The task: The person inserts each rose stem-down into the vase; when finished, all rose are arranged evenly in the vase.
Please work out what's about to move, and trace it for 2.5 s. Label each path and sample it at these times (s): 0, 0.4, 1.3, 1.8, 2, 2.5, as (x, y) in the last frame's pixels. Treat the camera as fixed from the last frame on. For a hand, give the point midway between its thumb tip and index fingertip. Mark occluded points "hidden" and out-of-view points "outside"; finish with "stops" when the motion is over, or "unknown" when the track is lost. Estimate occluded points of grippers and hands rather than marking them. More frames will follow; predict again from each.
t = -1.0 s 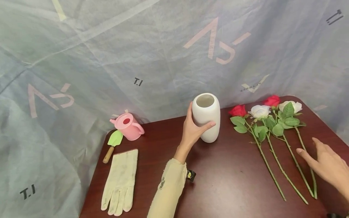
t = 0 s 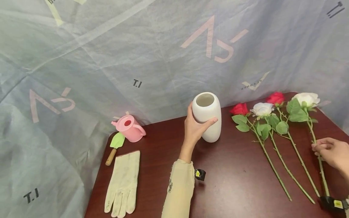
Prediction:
cream white rose: (312, 131) (324, 127) (300, 118) (293, 110) (291, 105) hidden
right hand: (317, 145) (319, 139) (289, 132) (282, 119) (285, 110) unknown

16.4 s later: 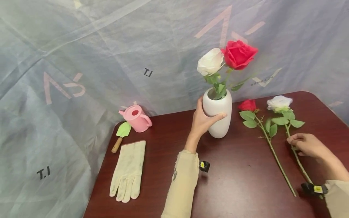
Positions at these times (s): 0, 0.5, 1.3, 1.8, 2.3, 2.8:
bluish white rose: (290, 137) (300, 125) (298, 114) (298, 107) (300, 91) hidden
right hand: (293, 140) (301, 128) (289, 121) (292, 111) (299, 93) unknown

